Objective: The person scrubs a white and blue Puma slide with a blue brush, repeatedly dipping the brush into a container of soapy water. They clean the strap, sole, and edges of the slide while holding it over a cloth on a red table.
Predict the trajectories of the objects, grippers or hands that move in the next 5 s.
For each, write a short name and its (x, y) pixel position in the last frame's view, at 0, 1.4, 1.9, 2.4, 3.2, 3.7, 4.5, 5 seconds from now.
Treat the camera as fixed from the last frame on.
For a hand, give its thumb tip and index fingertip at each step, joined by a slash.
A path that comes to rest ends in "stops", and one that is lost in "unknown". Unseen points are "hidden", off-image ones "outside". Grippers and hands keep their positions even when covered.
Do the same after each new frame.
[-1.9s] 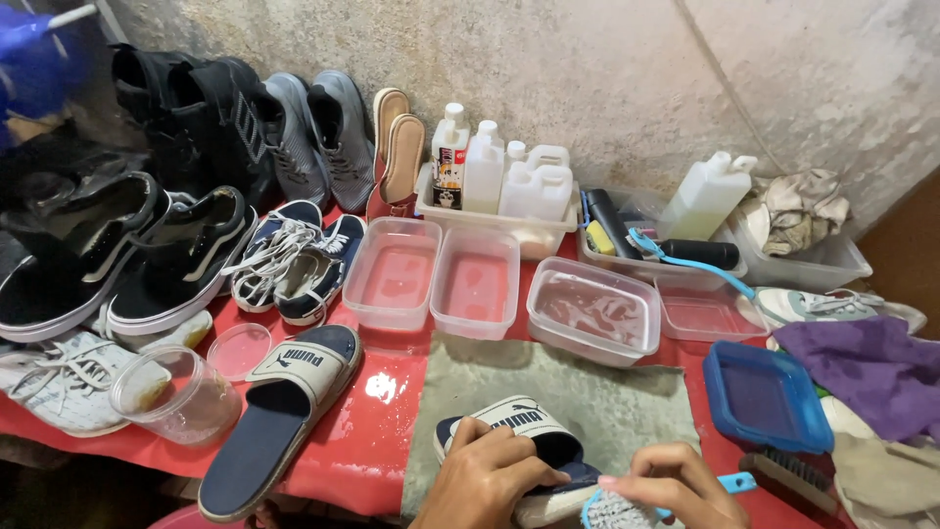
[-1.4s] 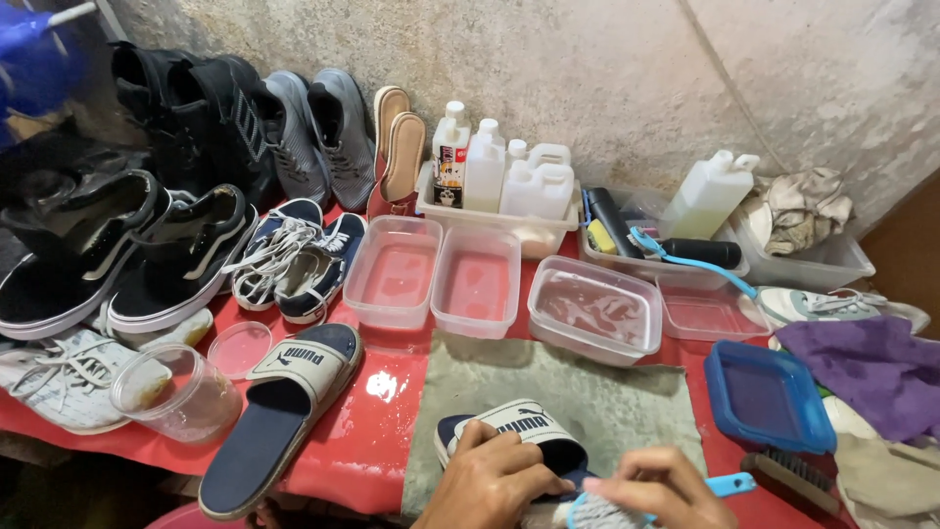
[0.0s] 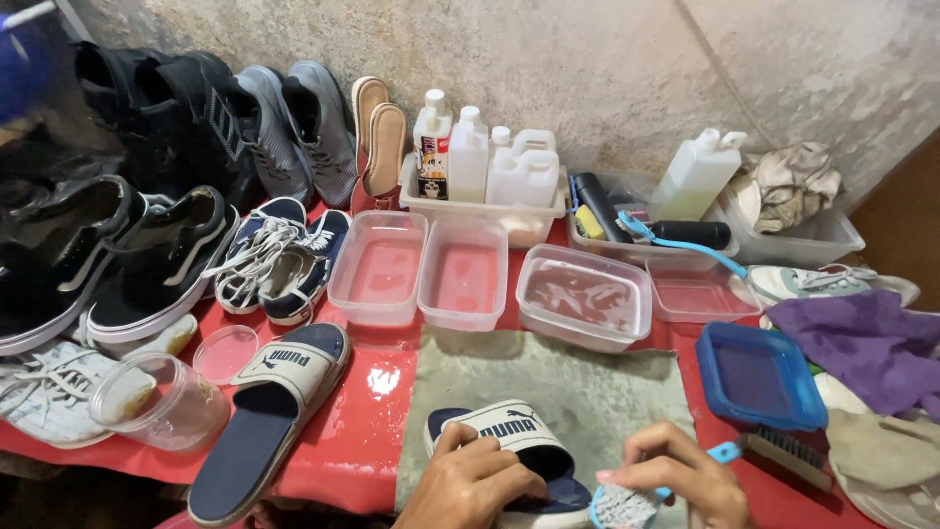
white and navy Puma slide: (514, 458) hidden hidden (502, 440) (510, 441) (515, 440) (513, 443) (510, 448)
blue scrub brush with white bristles: (646, 494) (609, 447) (625, 449) (622, 468) (646, 481) (659, 478) (625, 467) (637, 480)
right hand: (619, 505)/(594, 478) (588, 456)/(573, 430) (587, 440)/(576, 431) (594, 460)/(569, 449) (574, 475)/(565, 469) (581, 482)/(568, 461) (625, 498)/(575, 461) (608, 503)/(575, 484)

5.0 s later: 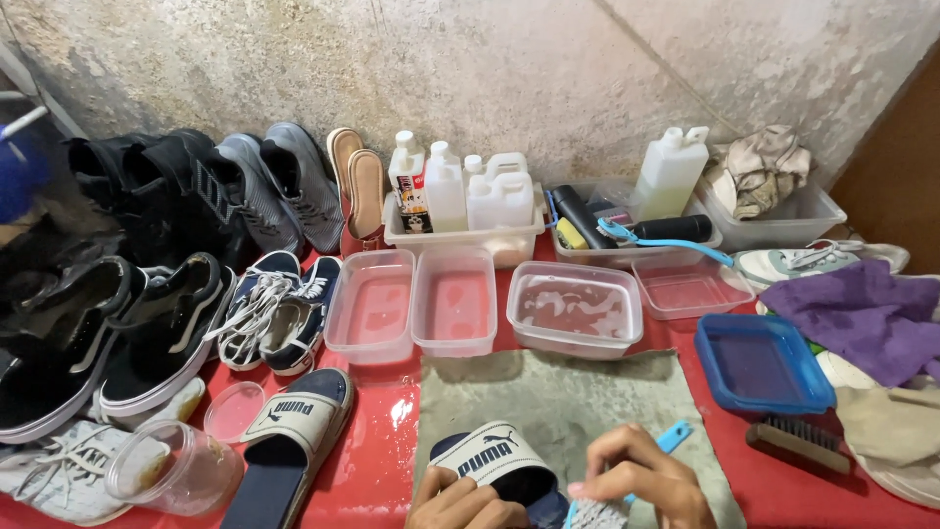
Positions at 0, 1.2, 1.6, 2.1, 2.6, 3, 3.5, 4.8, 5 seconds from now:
white and navy Puma slide: (499, 476) (493, 470) (484, 463) (480, 488) (477, 490) (475, 489) (475, 488) (462, 519) (461, 515)
blue scrub brush with white bristles: (617, 494) (590, 493) (590, 474) (565, 513) (584, 528) (581, 514) (583, 516) (558, 508) (559, 501)
left hand: (504, 491)/(515, 528) (485, 485)/(502, 512) (473, 499)/(482, 510) outside/(485, 525) outside/(486, 522) outside/(485, 520) outside/(485, 527) outside outside
right hand: (588, 521)/(561, 505) (597, 517)/(559, 501) (565, 476)/(554, 456) (527, 524)/(536, 485) outside/(549, 496) (541, 513)/(554, 487) outside/(550, 486) (525, 520)/(523, 500) (524, 510)/(522, 498)

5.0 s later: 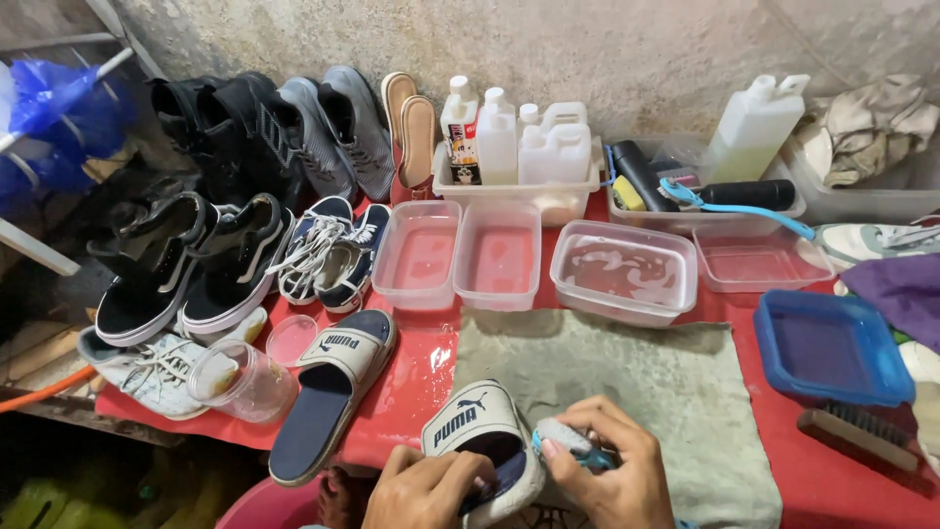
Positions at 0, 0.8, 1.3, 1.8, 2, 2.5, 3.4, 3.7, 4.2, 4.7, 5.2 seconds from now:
white and navy Puma slide: (485, 450) (490, 449) (494, 453) (495, 454) (498, 455) (501, 454) (485, 427) (491, 433) (489, 437) stops
blue scrub brush with white bristles: (582, 450) (596, 479) (598, 487) (595, 484) (602, 486) (593, 492) (584, 458) (574, 489) (545, 498) (560, 502) (557, 503)
left hand: (491, 487)/(485, 479) (506, 481)/(520, 474) (512, 487)/(528, 480) (512, 495)/(534, 487) (521, 500)/(530, 490) (524, 507)/(521, 493) (505, 494)/(501, 451) (518, 482)/(506, 457) (523, 499)/(508, 459) (524, 504)/(507, 469) (519, 499)/(511, 470)
right hand: (546, 453)/(545, 443) (558, 499)/(539, 469) (560, 504)/(542, 487) (559, 515)/(533, 491) (547, 510)/(536, 486) (548, 511)/(538, 488) (540, 461)/(550, 436) (532, 469)/(549, 448) (520, 482)/(533, 456) (529, 479)/(539, 457) (532, 481)/(537, 447)

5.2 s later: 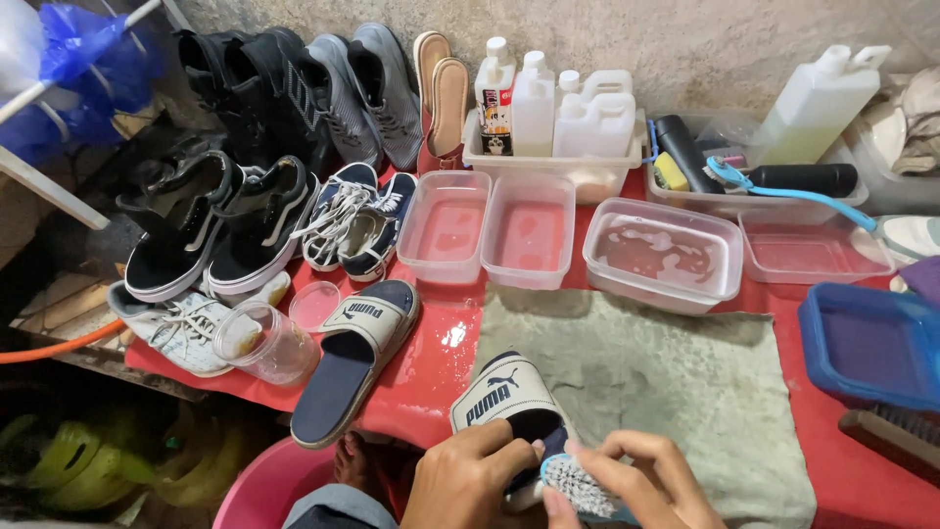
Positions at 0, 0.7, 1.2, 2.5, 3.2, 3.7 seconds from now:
white and navy Puma slide: (514, 423) (522, 418) (507, 433) (497, 425) (501, 415) (526, 396)
blue scrub brush with white bristles: (593, 494) (631, 462) (604, 449) (594, 451) (550, 491) (695, 303)
left hand: (546, 485)/(540, 454) (566, 490)/(544, 443) (522, 466)/(505, 480) (502, 455)/(482, 479) (496, 445)/(489, 461) (528, 453)/(505, 418)
right hand: (567, 468)/(575, 434) (587, 450)/(603, 424) (563, 452)/(565, 430) (554, 452)/(560, 427) (524, 477)/(533, 451) (666, 297)/(684, 275)

